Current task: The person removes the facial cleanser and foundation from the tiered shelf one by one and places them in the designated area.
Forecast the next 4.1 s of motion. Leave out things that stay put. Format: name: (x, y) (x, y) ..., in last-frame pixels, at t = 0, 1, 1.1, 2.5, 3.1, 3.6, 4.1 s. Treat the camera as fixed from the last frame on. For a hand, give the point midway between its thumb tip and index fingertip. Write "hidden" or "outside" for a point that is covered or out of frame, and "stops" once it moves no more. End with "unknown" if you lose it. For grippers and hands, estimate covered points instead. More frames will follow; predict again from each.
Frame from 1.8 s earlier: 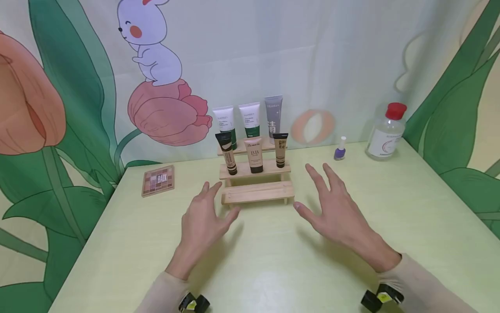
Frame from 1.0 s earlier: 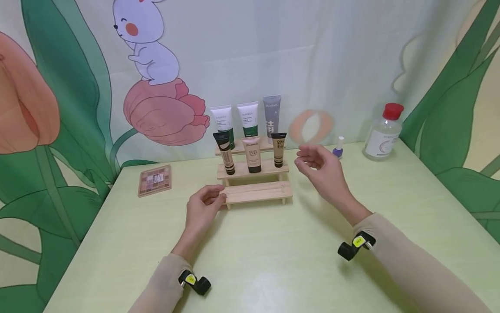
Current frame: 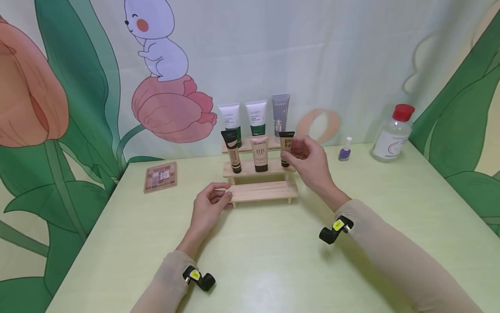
tan BB cream tube with black ends: (286, 148) (350, 142) (358, 142) (407, 182) (406, 187) (406, 187) (399, 193)
right hand: (283, 149) (342, 142) (349, 143) (395, 179) (395, 182) (396, 179) (395, 167)

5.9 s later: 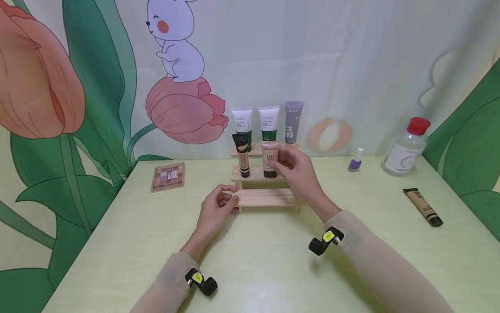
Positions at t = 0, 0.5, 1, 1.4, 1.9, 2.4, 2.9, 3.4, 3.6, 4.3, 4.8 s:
pink BB cream tube: (270, 160) (281, 155) (315, 151) (347, 145) (380, 150) (390, 169) (385, 196) (382, 203) (380, 206) (381, 209) (381, 211)
right hand: (269, 158) (280, 154) (310, 149) (340, 144) (373, 146) (383, 165) (375, 186) (372, 191) (370, 194) (374, 196) (377, 195)

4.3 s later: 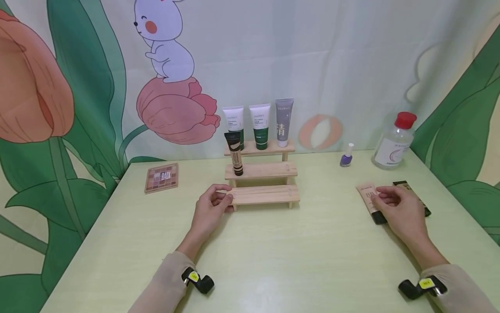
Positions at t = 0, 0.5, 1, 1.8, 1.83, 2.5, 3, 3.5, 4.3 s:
black and beige concealer tube: (235, 154) (235, 154) (235, 154) (235, 154) (235, 154) (235, 154) (235, 154) (237, 154) (257, 141)
right hand: (365, 190) (368, 189) (371, 177) (304, 155) (301, 154) (254, 151) (238, 152) (238, 153) (256, 143)

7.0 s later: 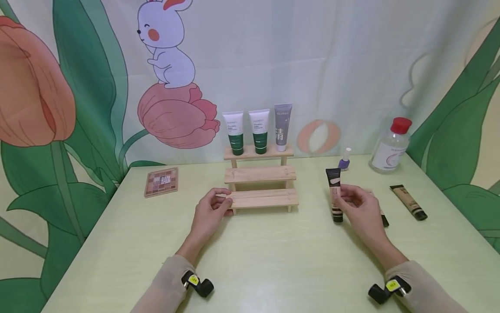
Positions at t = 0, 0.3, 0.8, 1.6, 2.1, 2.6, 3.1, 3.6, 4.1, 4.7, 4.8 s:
black and beige concealer tube: (335, 195) (334, 198) (332, 204) (333, 206) stops
right hand: (329, 188) (328, 190) (324, 194) (328, 193) (328, 193) (333, 182) (313, 149) (291, 125) (281, 126) (285, 125) (288, 125)

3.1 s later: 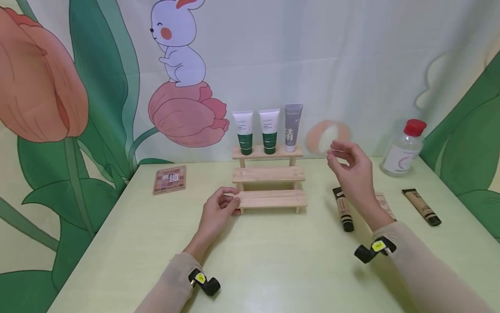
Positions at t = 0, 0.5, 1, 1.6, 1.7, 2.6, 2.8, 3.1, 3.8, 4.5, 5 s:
gray facial cleanser tube: (292, 127) (292, 127) (293, 127) (297, 125) (301, 124) (359, 121) (376, 131) (413, 140) (457, 195) (478, 243) (475, 265)
right hand: (323, 150) (301, 125) (291, 126) (295, 126) (298, 125) (351, 124) (367, 130) (399, 141) (433, 188) (453, 227) (443, 239)

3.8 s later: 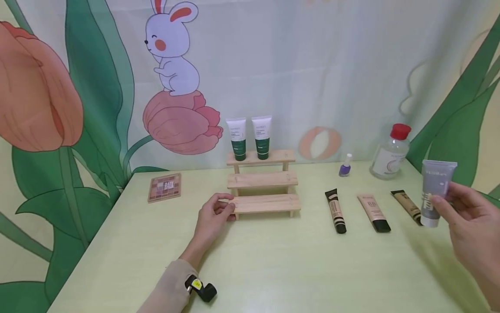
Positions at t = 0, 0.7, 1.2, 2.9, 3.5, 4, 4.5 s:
gray facial cleanser tube: (435, 192) (456, 237) (454, 258) (444, 256) stops
right hand: (419, 188) (439, 225) (431, 237) (444, 215) (353, 164) (300, 141) (278, 136)

